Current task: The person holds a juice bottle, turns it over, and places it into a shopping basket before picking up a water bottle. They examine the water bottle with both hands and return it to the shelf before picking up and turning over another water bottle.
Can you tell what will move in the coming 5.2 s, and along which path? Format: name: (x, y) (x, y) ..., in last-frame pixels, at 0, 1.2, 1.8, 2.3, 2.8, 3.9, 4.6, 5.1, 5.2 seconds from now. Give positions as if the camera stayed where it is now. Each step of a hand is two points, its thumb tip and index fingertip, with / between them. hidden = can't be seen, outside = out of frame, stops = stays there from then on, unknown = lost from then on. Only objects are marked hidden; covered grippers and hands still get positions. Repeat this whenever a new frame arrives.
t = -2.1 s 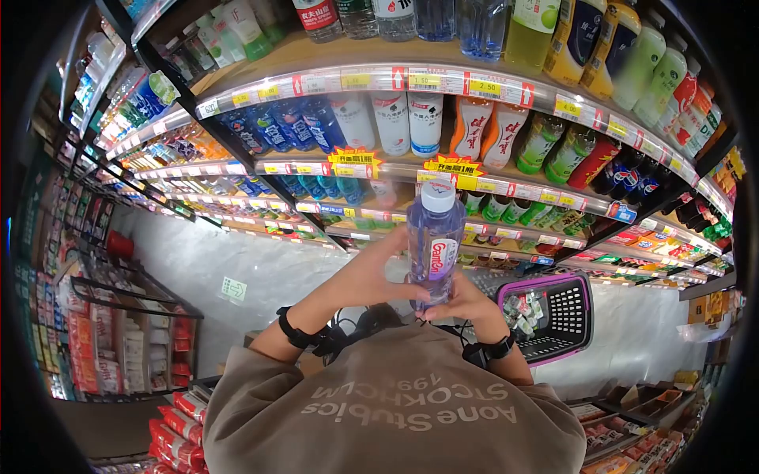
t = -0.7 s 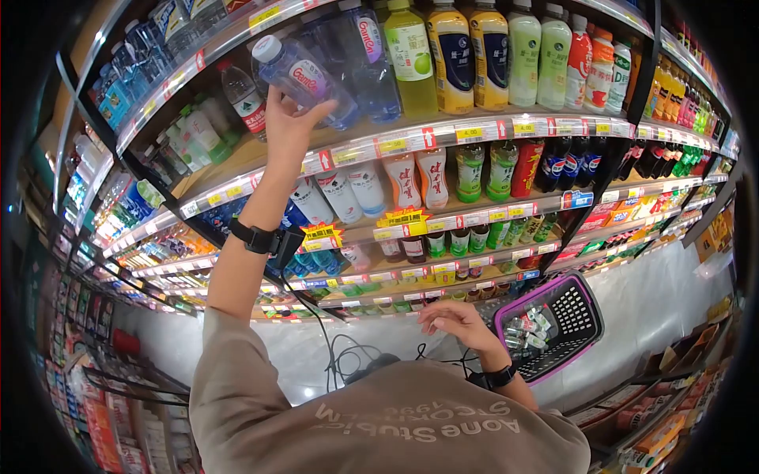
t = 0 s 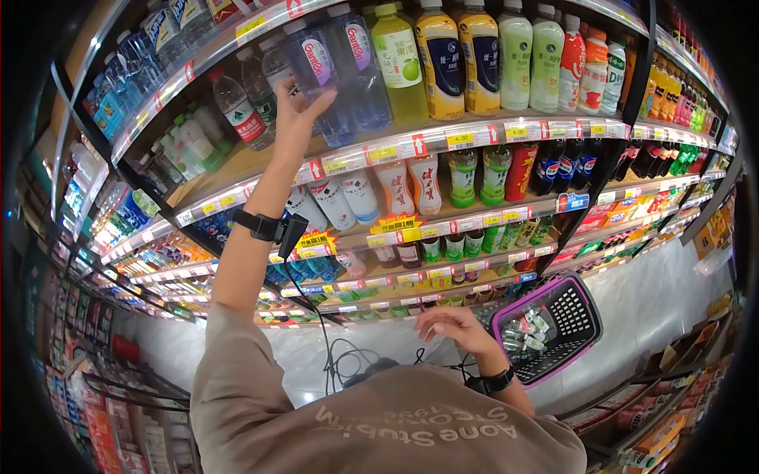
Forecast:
left hand: (333, 94)/(303, 77) (286, 236)/(281, 229) (331, 369)/(331, 373) (377, 300)/(377, 301) (373, 345)/(374, 347) (365, 362)/(366, 364) (474, 303)/(471, 302) (515, 314)/(510, 307) (515, 312)/(511, 307)
right hand: (436, 328)/(421, 318) (435, 316)/(429, 310) (504, 396)/(503, 399) (494, 366)/(494, 368) (497, 436)/(499, 432) (531, 369)/(528, 370) (537, 380)/(532, 383) (523, 342)/(520, 347) (525, 332)/(521, 337)

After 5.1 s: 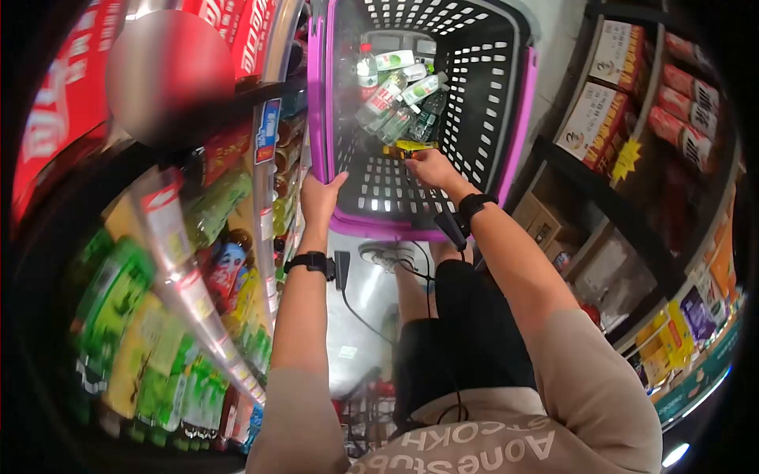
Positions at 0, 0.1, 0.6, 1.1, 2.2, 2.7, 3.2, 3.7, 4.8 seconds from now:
clear water bottle with white label and red characters: (382, 100) (382, 100) (382, 100) (456, 180) outside outside outside outside outside
left hand: (342, 173)/(323, 165) (338, 169)/(323, 165) (337, 169)/(323, 165) (346, 205)/(308, 181) outside outside outside outside outside
right hand: (408, 161)/(414, 168) (391, 143)/(396, 151) (363, 107)/(372, 111) (448, 176)/(451, 181) outside outside outside outside outside

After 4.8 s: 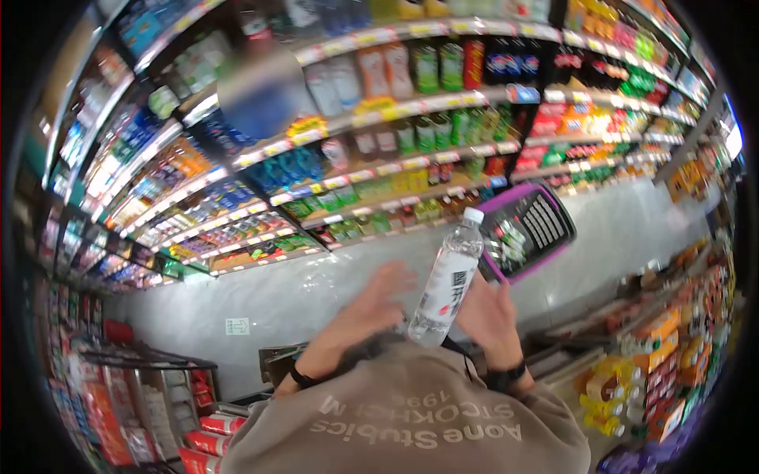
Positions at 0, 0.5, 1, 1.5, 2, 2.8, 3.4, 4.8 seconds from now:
clear water bottle with white label and red characters: (447, 281) (282, 307) (272, 321) (318, 315) (336, 320) (358, 318) (318, 312) (251, 317)
left hand: (403, 313)/(405, 265) (277, 328)/(305, 313) (273, 347)/(293, 321) (327, 350)/(339, 317) (340, 356)/(352, 319) (354, 361)/(372, 319) (271, 332)/(337, 293) (214, 327)/(253, 271)
right hand: (511, 284)/(456, 252) (406, 374)/(349, 341) (384, 369)/(351, 352) (466, 395)/(396, 398) (388, 382)/(365, 369) (425, 366)/(404, 368) (418, 376)/(385, 365) (394, 368)/(361, 344)

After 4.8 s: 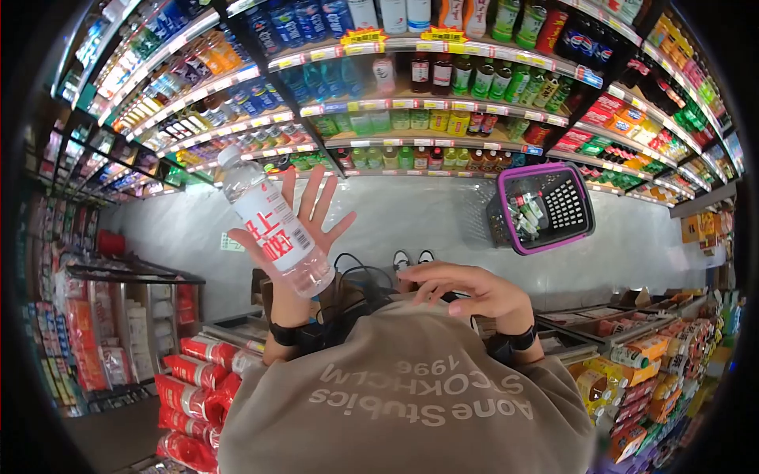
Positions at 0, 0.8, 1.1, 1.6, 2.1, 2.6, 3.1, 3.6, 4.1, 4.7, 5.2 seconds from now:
clear water bottle with white label and red characters: (275, 225) (324, 215) (383, 214) (501, 274) (471, 257) (402, 244) (334, 248) (359, 243) (373, 233) (464, 239) (482, 240)
left hand: (224, 233)/(289, 168) (241, 231)/(330, 186) (281, 211)/(381, 193) (245, 272)/(345, 246) (377, 283)/(418, 260) (384, 260)/(402, 240) (291, 261)/(361, 228) (307, 246)/(379, 223) (346, 249)/(383, 223) (374, 295)/(380, 263) (389, 290)/(398, 265)
right hand: (446, 313)/(412, 278) (447, 303)/(423, 236) (465, 285)/(436, 220) (539, 261)/(485, 262) (505, 245)/(458, 224) (498, 293)/(456, 237) (444, 300)/(416, 277) (437, 289)/(417, 266) (432, 282)/(417, 259) (474, 260)/(446, 235) (494, 263)/(463, 233)

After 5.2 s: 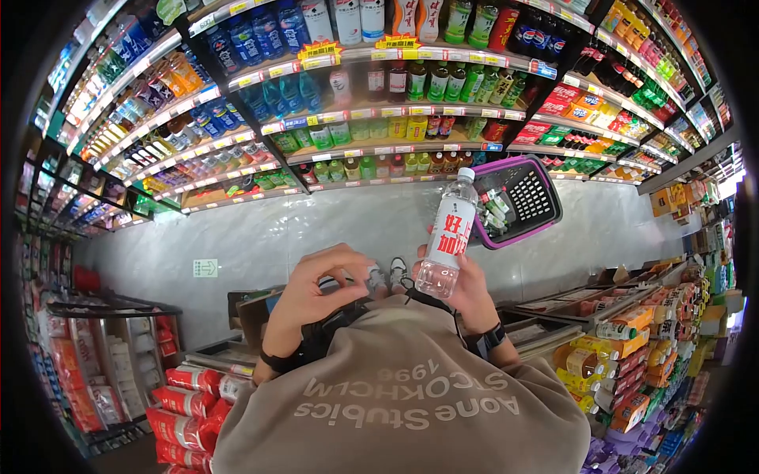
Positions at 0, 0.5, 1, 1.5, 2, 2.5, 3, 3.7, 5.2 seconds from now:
clear water bottle with white label and red characters: (448, 235) (433, 239) (422, 245) (409, 254) (408, 264) (407, 266) (407, 264) (405, 254) (398, 253)
left hand: (363, 292)/(368, 266) (384, 307)/(396, 269) (384, 314)/(387, 250) (375, 313)/(384, 249) (372, 295)/(380, 243) (376, 291)/(382, 251) (373, 286)/(382, 253) (383, 287)/(394, 266) (383, 292)/(382, 289)
right hand: (464, 254)/(429, 231) (453, 276)/(414, 242) (452, 284)/(407, 244) (443, 293)/(395, 257) (430, 297)/(393, 267) (422, 299)/(393, 268) (421, 296)/(394, 265) (415, 288)/(397, 253) (411, 279)/(395, 255)

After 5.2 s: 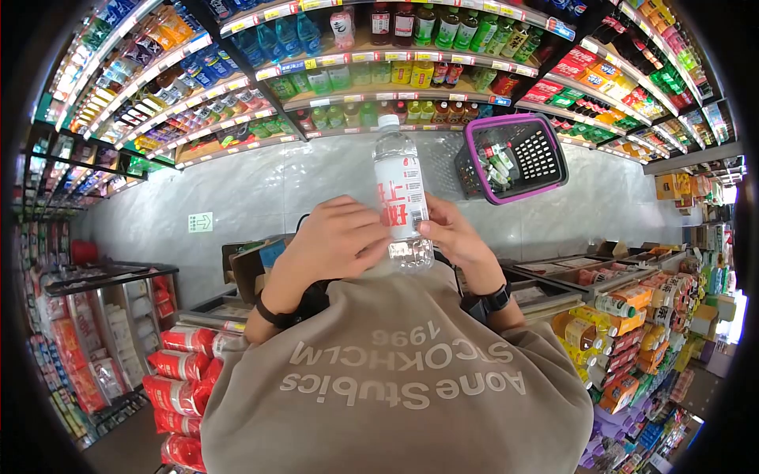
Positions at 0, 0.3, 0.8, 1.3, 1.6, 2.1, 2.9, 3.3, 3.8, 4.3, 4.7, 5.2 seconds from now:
clear water bottle with white label and red characters: (402, 197) (400, 199) (401, 188) (325, 199) (342, 176) (436, 178) (453, 179) (474, 180) (397, 177) (330, 185) (319, 198) (312, 203)
left hand: (384, 241)/(382, 236) (389, 242)/(388, 238) (342, 191)/(352, 173) (289, 194)/(341, 181) (256, 170)/(332, 145) (278, 223)/(353, 169) (329, 179)/(377, 149) (327, 177)/(378, 154) (306, 148)/(374, 149) (276, 150)/(367, 142) (286, 162)/(363, 148) (314, 168)/(369, 150)
right hand: (416, 227)/(398, 200) (415, 231)/(398, 202) (429, 236)/(409, 192) (500, 240)/(440, 201) (441, 201)/(409, 173) (450, 185)/(422, 168) (508, 168)/(418, 152) (534, 179)/(432, 143) (525, 179)/(433, 146) (532, 171)/(435, 132) (508, 154)/(434, 131) unknown

